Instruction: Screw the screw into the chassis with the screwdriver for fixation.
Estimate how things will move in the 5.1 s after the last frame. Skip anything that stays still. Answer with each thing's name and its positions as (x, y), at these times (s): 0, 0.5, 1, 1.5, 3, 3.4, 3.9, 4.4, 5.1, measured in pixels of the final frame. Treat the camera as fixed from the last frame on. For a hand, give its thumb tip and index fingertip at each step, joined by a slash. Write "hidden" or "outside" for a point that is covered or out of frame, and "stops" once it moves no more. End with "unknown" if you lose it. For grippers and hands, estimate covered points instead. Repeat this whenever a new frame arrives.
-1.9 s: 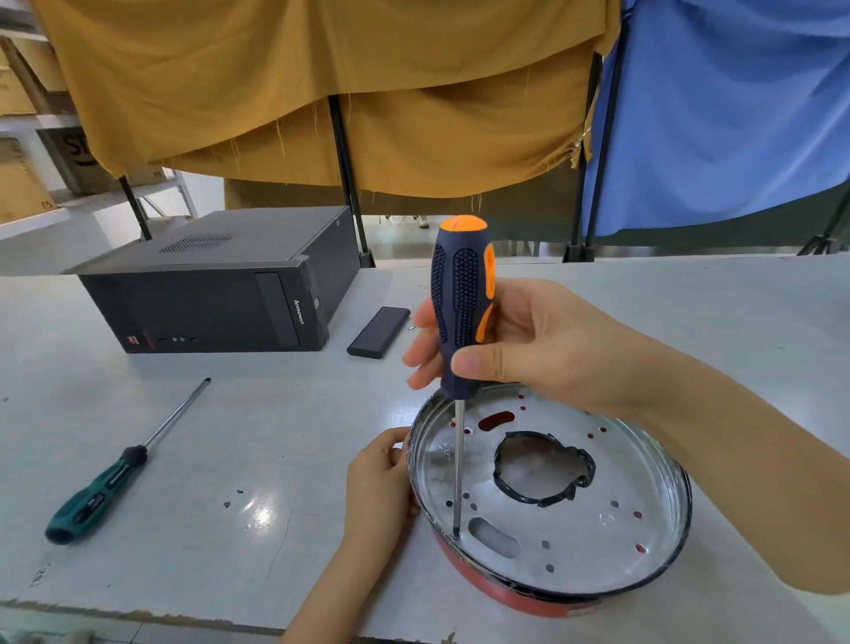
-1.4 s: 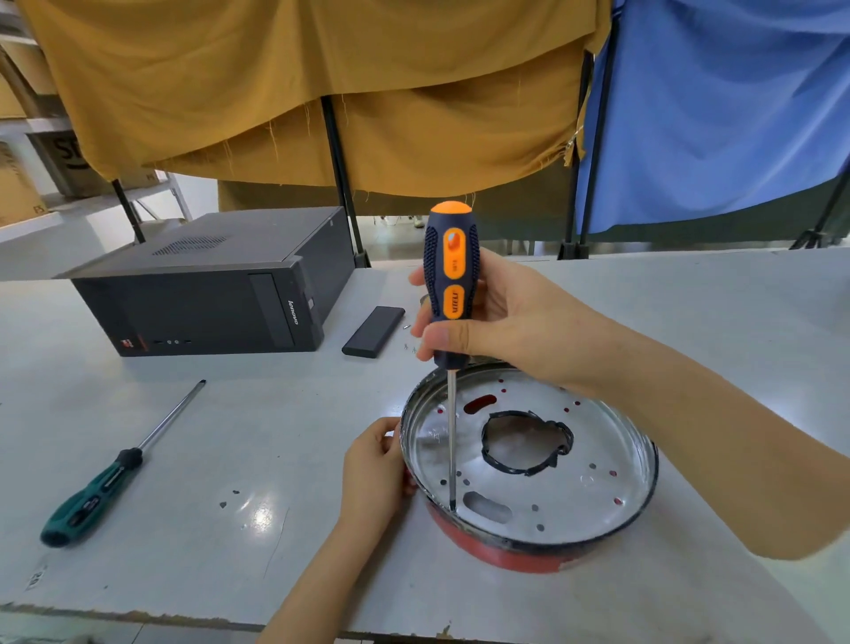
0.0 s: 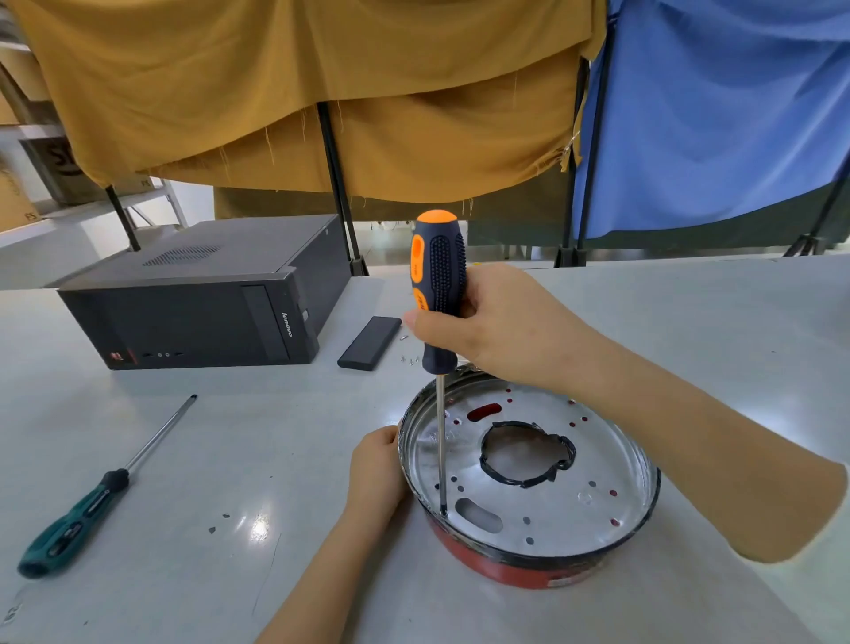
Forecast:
navy and orange screwdriver: (440, 332) (523, 271) (520, 378) (511, 398) (478, 416) (481, 422) (485, 415) stops
round metal chassis with red base: (529, 473) (523, 477) (524, 475) (524, 475) (497, 467) stops
small silver screw: (444, 517) (399, 441) stops
small silver screw: hidden hidden (404, 357) (414, 358) hidden (470, 410) (500, 538) (494, 537) (491, 542)
left hand: (407, 448)/(405, 457) (400, 450)/(411, 455) (383, 382)/(387, 381) (409, 358)/(409, 360) (446, 399)/(448, 404) (472, 399)/(476, 416) (401, 452)/(392, 403) (398, 442)/(402, 394) (398, 441)/(401, 394)
right hand: (403, 314)/(460, 331) (477, 283)/(477, 282) (519, 413)/(504, 398) (519, 425)/(487, 407) (466, 420)/(450, 393) (467, 419)/(463, 415) (493, 534)/(482, 533) (492, 537)/(479, 536) (482, 537)/(475, 535)

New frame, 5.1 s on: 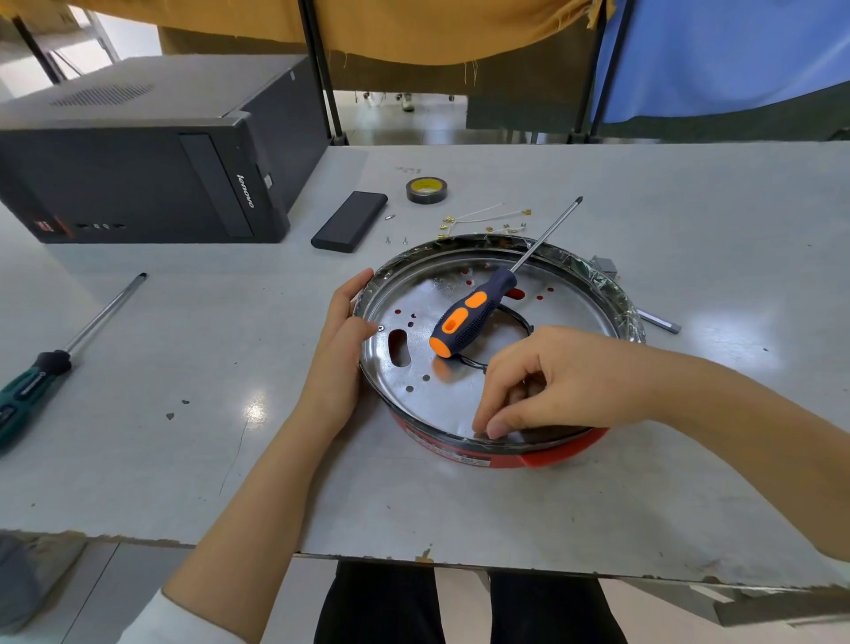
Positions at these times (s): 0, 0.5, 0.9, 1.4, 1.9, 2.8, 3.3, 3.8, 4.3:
navy and orange screwdriver: (490, 292) (488, 296) (485, 288) (624, 70) (650, 163) (617, 189) (606, 179) (625, 179) (606, 174)
left hand: (380, 328)/(384, 273) (377, 321)/(382, 271) (374, 313)/(381, 274) (383, 312)/(382, 273) (386, 313)/(382, 274) (486, 399)/(493, 410) (487, 419)/(490, 428) stops
right hand: (474, 431)/(466, 429) (487, 325)/(445, 288) (477, 305)/(427, 279) (532, 66)/outside (554, 65)/outside (523, 113)/outside (516, 108)/outside (536, 105)/outside (513, 88)/outside

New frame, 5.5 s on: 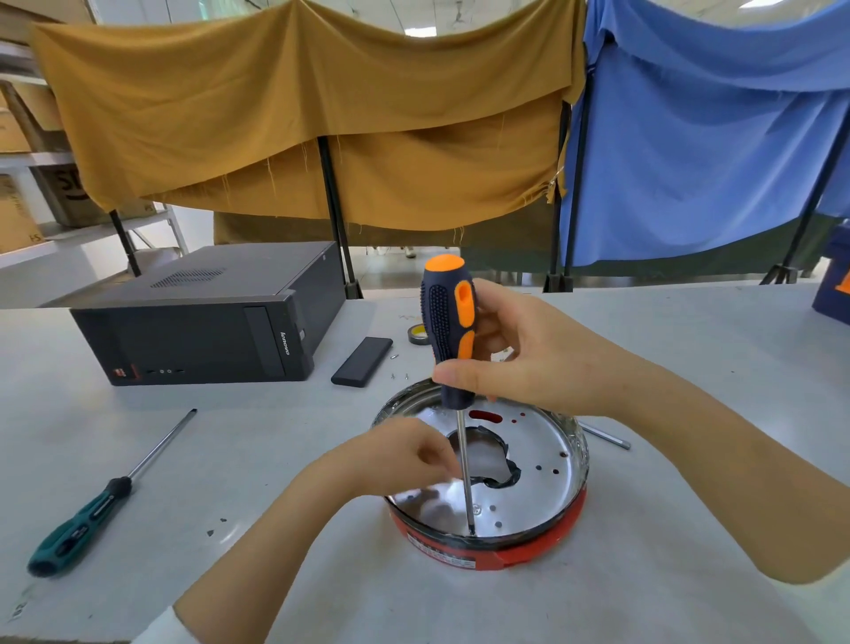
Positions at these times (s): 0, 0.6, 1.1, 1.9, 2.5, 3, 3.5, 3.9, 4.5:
navy and orange screwdriver: (456, 369) (472, 362) (452, 366) (474, 359) (467, 362) (459, 361) (469, 359) stops
left hand: (450, 469)/(462, 483) (407, 433)/(418, 429) (402, 425)/(415, 417) (398, 428)/(404, 413) stops
right hand: (431, 371)/(425, 328) (431, 371)/(453, 302) (437, 374)/(417, 337) (461, 362)/(428, 297) (444, 376)/(432, 328) (437, 373)/(441, 317) (434, 358)/(447, 318) (436, 380)/(433, 339) (432, 363)/(448, 312)

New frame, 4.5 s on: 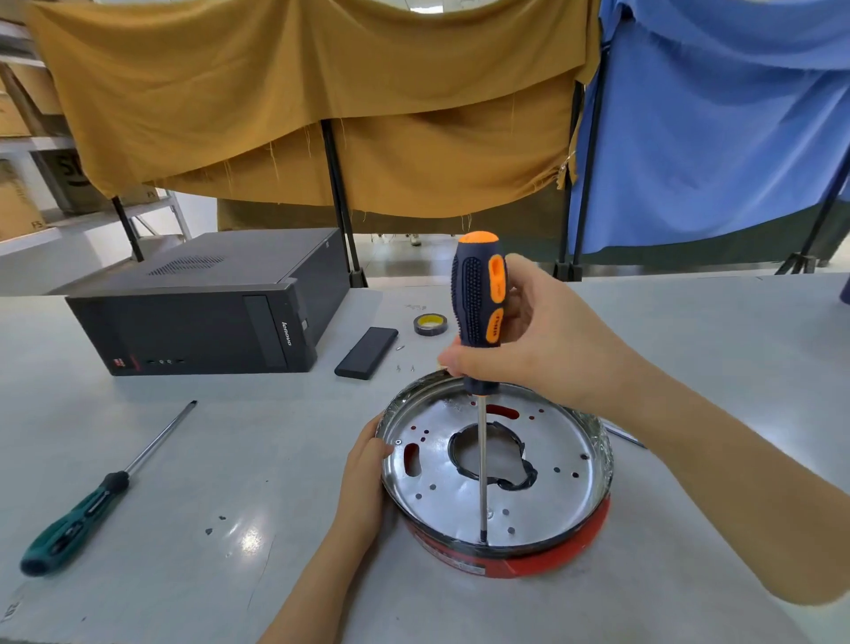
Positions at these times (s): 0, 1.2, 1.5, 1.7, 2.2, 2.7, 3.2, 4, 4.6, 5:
small silver screw: (483, 543) (482, 544) (482, 545) (482, 545) (482, 548) (481, 549) (480, 548) (466, 546) stops
left hand: (406, 425)/(411, 408) (397, 434)/(409, 414) (404, 428)/(410, 414) (404, 431)/(414, 418) (403, 430)/(418, 420) (408, 426)/(420, 418) (413, 477)/(391, 421) (416, 468)/(391, 407) (413, 469)/(398, 406) (415, 463)/(387, 408)
right hand: (443, 360)/(460, 303) (443, 323)/(462, 319) (435, 286)/(459, 301) (457, 338)/(439, 300) (432, 351)/(466, 299) (458, 356)/(453, 305) (476, 371)/(421, 321) (472, 377)/(417, 344) (432, 350)/(443, 337) (436, 303)/(463, 323)

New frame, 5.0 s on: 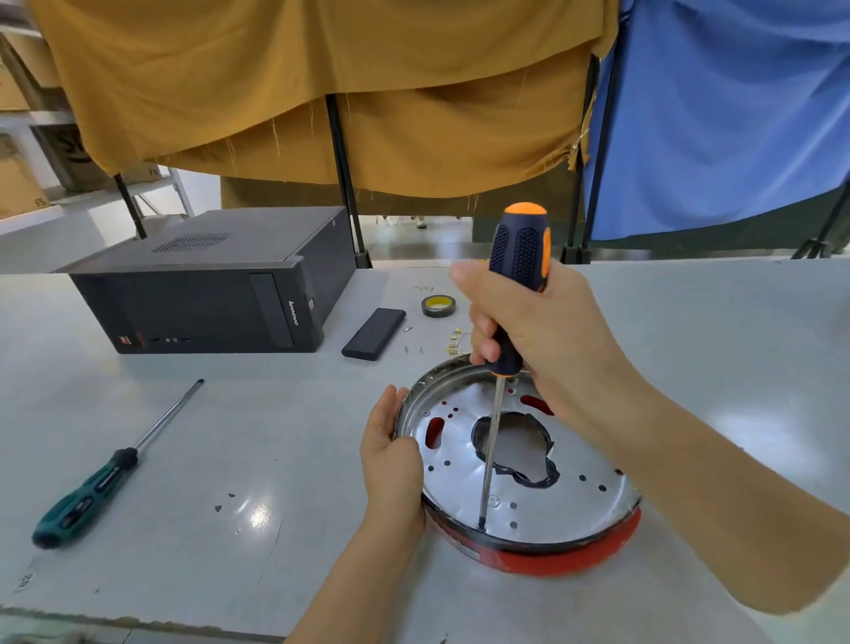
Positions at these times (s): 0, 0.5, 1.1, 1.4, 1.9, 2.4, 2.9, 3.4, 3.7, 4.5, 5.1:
navy and orange screwdriver: (510, 335) (507, 337) (502, 337) (497, 345) (470, 342) (504, 340) (474, 342) (497, 348) (479, 341) (499, 343) (552, 286)
round metal chassis with red base: (519, 461) (519, 461) (519, 461) (519, 461) (519, 461) (519, 461) (519, 461) (519, 461) (519, 461) (519, 461) (515, 484)
small silver screw: (481, 530) (482, 529) (481, 530) (482, 531) (480, 531) (480, 530) (478, 533) (478, 535) (478, 534) (477, 535) (417, 518)
left hand: (425, 444)/(396, 388) (419, 447)/(392, 388) (419, 446)/(391, 386) (427, 446)/(401, 385) (423, 448)/(396, 383) (414, 452)/(392, 382) (423, 447)/(395, 380) (425, 447)/(402, 380) (413, 453)/(386, 384) (415, 448)/(389, 387) (395, 453)/(393, 383)
right hand: (454, 278)/(482, 299) (444, 267)/(482, 292) (437, 264)/(492, 292) (464, 314)/(452, 300) (437, 313)/(412, 264) (447, 291)/(487, 256) (444, 348)/(441, 289) (472, 360)/(424, 311) (438, 334)/(456, 314) (441, 291)/(465, 318) (500, 307)/(479, 271)

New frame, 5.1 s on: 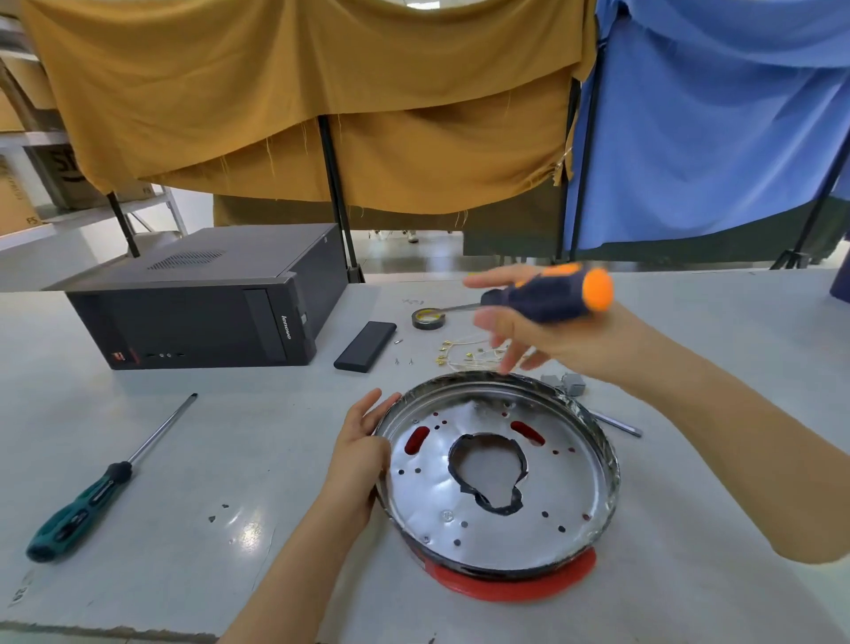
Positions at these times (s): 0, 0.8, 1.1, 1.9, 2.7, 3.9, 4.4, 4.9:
navy and orange screwdriver: (525, 299) (498, 390) (497, 391) (493, 373) (487, 392) (439, 448) (424, 447) (392, 445)
round metal chassis with red base: (495, 483) (480, 466) (480, 466) (480, 466) (480, 466) (485, 436) stops
small silver screw: (396, 361) (396, 361) (404, 356) (433, 394) (445, 432) hidden (451, 440) (458, 462)
left hand: (385, 461)/(383, 393) (383, 367)/(385, 354) (394, 358)/(394, 359) (431, 398)/(433, 398) (412, 409)/(405, 379) (437, 374)/(437, 404) (432, 398)/(432, 415) (417, 402)/(417, 426)
right hand: (478, 318)/(459, 286) (496, 413)/(481, 390) (495, 412)/(480, 387) (454, 410)/(471, 367) (451, 432)/(465, 390) (437, 473)/(411, 440) (449, 478)/(407, 417) (455, 502)/(444, 493)

